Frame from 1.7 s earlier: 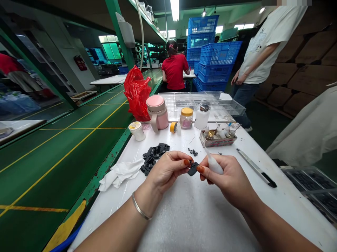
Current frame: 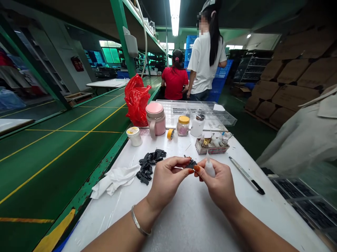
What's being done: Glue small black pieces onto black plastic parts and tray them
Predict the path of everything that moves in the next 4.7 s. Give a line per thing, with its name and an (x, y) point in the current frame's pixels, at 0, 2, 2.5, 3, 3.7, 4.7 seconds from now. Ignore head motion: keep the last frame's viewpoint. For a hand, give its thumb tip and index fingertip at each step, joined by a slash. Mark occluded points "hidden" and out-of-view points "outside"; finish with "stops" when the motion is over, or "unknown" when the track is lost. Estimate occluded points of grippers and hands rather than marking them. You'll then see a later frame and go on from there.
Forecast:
white glue bottle: (210, 168) outside hidden hidden (215, 157) (212, 166)
black plastic part: hidden hidden hidden hidden (177, 159) (182, 165)
right hand: (195, 166)/(197, 174) outside unknown

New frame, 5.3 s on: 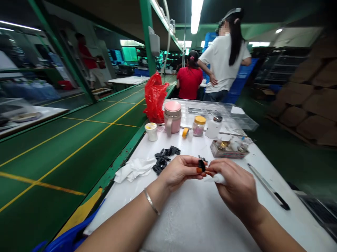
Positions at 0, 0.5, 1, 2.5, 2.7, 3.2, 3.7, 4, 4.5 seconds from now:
white glue bottle: (219, 178) (221, 180) (224, 182) (218, 184) (216, 182) (216, 176) (236, 154) (246, 159) (236, 161)

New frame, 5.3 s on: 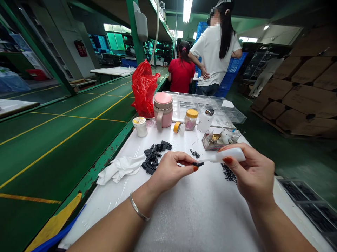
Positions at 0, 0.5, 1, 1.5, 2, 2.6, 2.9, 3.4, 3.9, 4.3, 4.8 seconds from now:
white glue bottle: (229, 155) (229, 156) (229, 156) (229, 156) (229, 156) (235, 154) (240, 145) (212, 160) (213, 160) (219, 161) (242, 151)
black plastic part: (198, 164) (198, 164) (198, 164) (199, 164) (199, 165) (198, 164) (198, 163) (197, 163) (198, 167) (198, 162) (221, 148)
left hand: (199, 168)/(199, 166) (199, 168)/(199, 167) (199, 169)/(200, 167) (200, 169)/(200, 167) (200, 170)/(200, 167) (199, 169)/(200, 166) (199, 167)/(199, 164) (199, 165)/(197, 164) (198, 168)/(197, 163) (191, 157)/(189, 149) (167, 136)/(166, 132)
right hand: (221, 155)/(222, 154) (220, 156)/(221, 155) (221, 156)/(221, 157) (222, 157)/(222, 157) (221, 157)/(222, 157) (231, 153)/(228, 152) (232, 146)/(240, 142) (196, 164)/(195, 169) (198, 165)/(198, 171) (200, 161)/(199, 164) (222, 148)/(220, 152)

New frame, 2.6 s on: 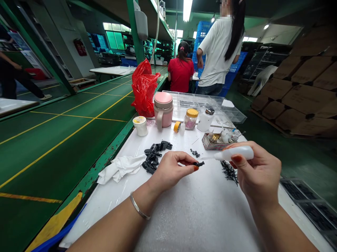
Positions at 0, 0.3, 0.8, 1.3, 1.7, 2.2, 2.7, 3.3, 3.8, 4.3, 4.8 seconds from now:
white glue bottle: (235, 153) (240, 144) (212, 160) (213, 159) (219, 160) (243, 150) (233, 151) (232, 151) (230, 151) (230, 153) (229, 162)
black plastic part: (199, 164) (198, 162) (197, 163) (198, 166) (199, 161) (221, 148) (212, 148) (212, 148) (211, 148) (212, 150) (207, 161)
left hand: (200, 168)/(200, 166) (199, 167)/(199, 163) (199, 164)/(197, 163) (198, 167)/(198, 162) (191, 156)/(189, 149) (168, 135)/(167, 132) (179, 148)/(183, 150) (186, 148)/(191, 149) (185, 150)/(189, 153) (195, 152)/(196, 154) (195, 154)/(193, 154)
right hand: (231, 152)/(228, 151) (233, 146)/(241, 142) (197, 163)/(196, 168) (198, 164)/(199, 170) (201, 161)/(199, 164) (222, 148)/(220, 151) (215, 149)/(213, 153) (215, 148)/(213, 153) (214, 147)/(212, 153) (214, 148)/(211, 154) (210, 159)/(208, 166)

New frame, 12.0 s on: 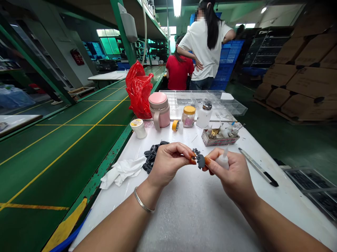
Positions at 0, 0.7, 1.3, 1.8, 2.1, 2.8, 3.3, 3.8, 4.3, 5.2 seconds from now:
white glue bottle: (223, 161) (220, 158) (219, 160) (219, 162) (217, 164) (215, 167) (218, 165) (217, 165) (217, 165) (219, 162)
black plastic part: (201, 161) (199, 160) (198, 160) (197, 161) (197, 163) (195, 165) (197, 159) (197, 159) (198, 160) (199, 154)
left hand: (199, 162)/(190, 160) (197, 160)/(189, 160) (196, 160)/(189, 160) (194, 154)/(192, 156) (194, 158)/(191, 159) (194, 161)/(191, 161) (193, 152)/(195, 155) (194, 153)/(194, 156) (194, 155)/(194, 158) (201, 160)/(195, 150)
right hand: (204, 159)/(205, 170) (201, 158)/(204, 169) (201, 158)/(202, 169) (201, 159)/(201, 168) (200, 162)/(200, 170) (199, 163)/(199, 171) (203, 160)/(200, 163) (202, 160)/(200, 164) (203, 162)/(202, 166) (204, 156)/(202, 159)

